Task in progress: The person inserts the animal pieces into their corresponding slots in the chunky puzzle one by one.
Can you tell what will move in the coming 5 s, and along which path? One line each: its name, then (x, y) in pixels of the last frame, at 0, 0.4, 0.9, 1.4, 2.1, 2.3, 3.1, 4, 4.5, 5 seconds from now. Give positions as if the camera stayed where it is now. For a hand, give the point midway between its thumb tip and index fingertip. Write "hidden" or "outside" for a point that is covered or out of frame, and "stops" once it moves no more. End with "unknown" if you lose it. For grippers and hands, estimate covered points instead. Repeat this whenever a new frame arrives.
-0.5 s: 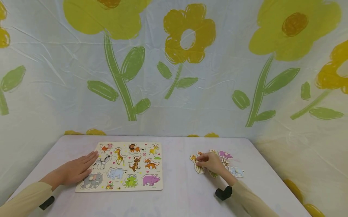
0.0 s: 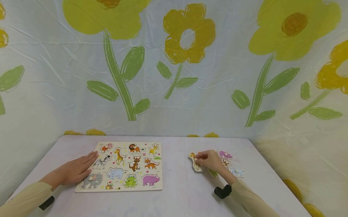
giraffe puzzle piece: (196, 163) (190, 161) (181, 159) (170, 160) (157, 161) (153, 161) (137, 160) (128, 158) (123, 156) (120, 157)
right hand: (201, 160) (195, 159) (185, 156) (175, 157) (161, 158) (157, 158) (142, 157) (132, 155) (128, 154) (126, 154)

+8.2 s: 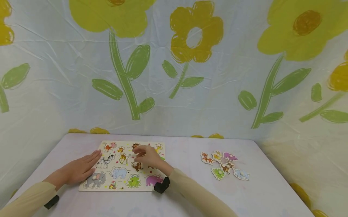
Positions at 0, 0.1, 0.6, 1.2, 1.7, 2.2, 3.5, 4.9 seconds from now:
right hand: (139, 156) (141, 156) (151, 156) (169, 159) (187, 161) (205, 163) (227, 153) (222, 155)

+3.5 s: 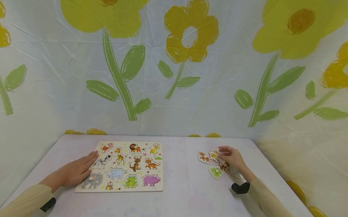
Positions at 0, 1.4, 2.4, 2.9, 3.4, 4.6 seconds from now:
small yellow animal puzzle piece: (214, 155) (213, 155) (213, 154) (207, 154) (195, 154) (172, 155)
right hand: (224, 152) (220, 154) (219, 153) (213, 153) (202, 153) (178, 153)

